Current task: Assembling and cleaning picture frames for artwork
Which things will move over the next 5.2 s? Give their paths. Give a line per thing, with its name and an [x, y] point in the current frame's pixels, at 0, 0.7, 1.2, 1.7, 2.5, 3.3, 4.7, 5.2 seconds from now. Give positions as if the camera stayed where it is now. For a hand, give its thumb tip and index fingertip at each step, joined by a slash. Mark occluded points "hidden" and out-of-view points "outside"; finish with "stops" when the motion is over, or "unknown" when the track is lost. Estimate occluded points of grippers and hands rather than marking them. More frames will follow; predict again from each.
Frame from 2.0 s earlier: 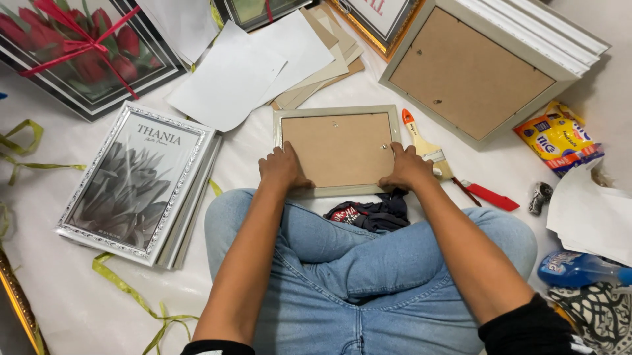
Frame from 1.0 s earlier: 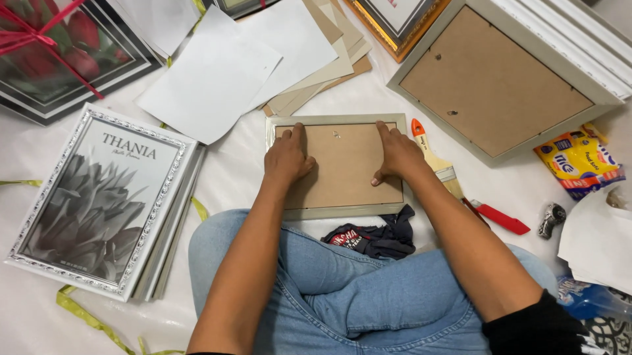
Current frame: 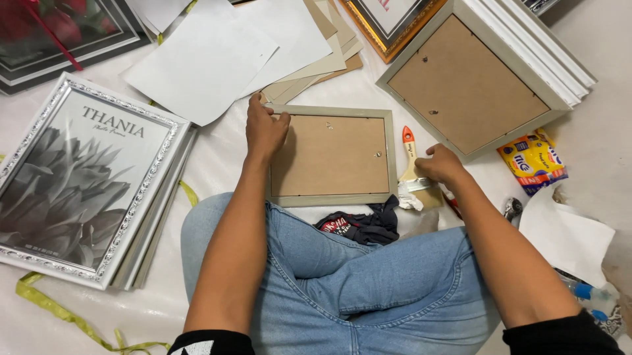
wide paintbrush with orange-tipped wooden handle: [414, 175] [339, 173] [406, 186] [328, 190] [301, 131] [411, 105] [381, 167] [304, 164]
left hand: [285, 117]/[259, 97] [286, 116]/[261, 100] [288, 116]/[262, 100] [280, 116]/[255, 103] [268, 82]/[257, 97] [280, 91]/[266, 103] [277, 86]/[265, 100] [278, 85]/[265, 98]
right hand: [415, 163]/[430, 156] [337, 175]/[341, 161] [404, 186]/[410, 176] [326, 193]/[327, 179] [287, 130]/[286, 120] [407, 110]/[411, 95] [380, 166]/[384, 155] [296, 170]/[298, 160]

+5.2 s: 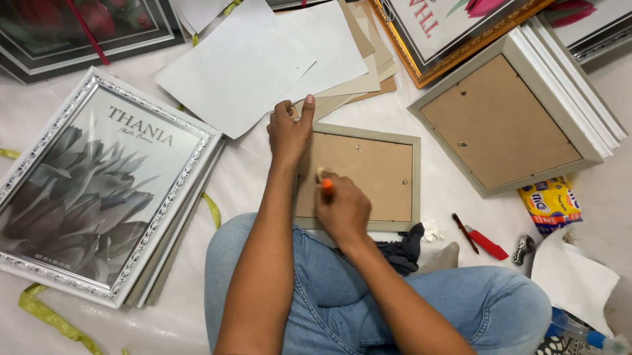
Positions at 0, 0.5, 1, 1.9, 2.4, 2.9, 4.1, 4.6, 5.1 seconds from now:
silver picture frame with brown backing and red tulip print: [355, 177] [355, 175] [355, 174] [358, 179] [355, 178] [356, 182] [353, 154] [350, 148] [357, 143]
wide paintbrush with orange-tipped wooden handle: [323, 179] [412, 162] [339, 131] [387, 207] [439, 145] [406, 233] [435, 219] [434, 228] [434, 228]
left hand: [312, 97]/[290, 105] [310, 94]/[290, 106] [309, 92]/[289, 105] [303, 92]/[286, 106] [302, 94]/[283, 107] [309, 103]/[277, 107] [304, 135]/[288, 144] [298, 126]/[279, 133] [300, 117]/[291, 118]
right hand: [319, 188]/[322, 177] [415, 164]/[419, 154] [336, 144]/[338, 135] [387, 215]/[385, 201] [434, 153]/[438, 136] [407, 243]/[404, 228] [436, 190]/[451, 183] [418, 179]/[422, 169] [416, 162]/[413, 163]

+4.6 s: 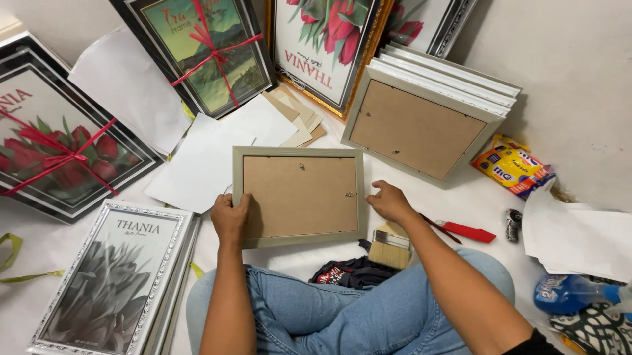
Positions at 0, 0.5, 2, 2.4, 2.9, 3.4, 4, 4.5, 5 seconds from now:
silver picture frame with brown backing and red tulip print: [299, 195] [303, 188] [320, 186] [361, 188] [390, 177] [397, 167] [420, 146] [429, 130] [435, 129]
left hand: [246, 196]/[238, 206] [245, 189]/[242, 192] [254, 194]/[254, 190] [286, 189]/[287, 185] [322, 149]/[322, 157] [372, 141]/[326, 137] [401, 118]/[343, 114] [423, 93]/[358, 100] [429, 88]/[365, 97]
right hand: [368, 198]/[376, 188] [361, 185]/[364, 186] [382, 184]/[386, 185] [430, 196]/[421, 185] [441, 197]/[440, 200] [440, 188]/[446, 201] [485, 135]/[484, 136] [439, 145]/[435, 144] [435, 144]/[430, 141]

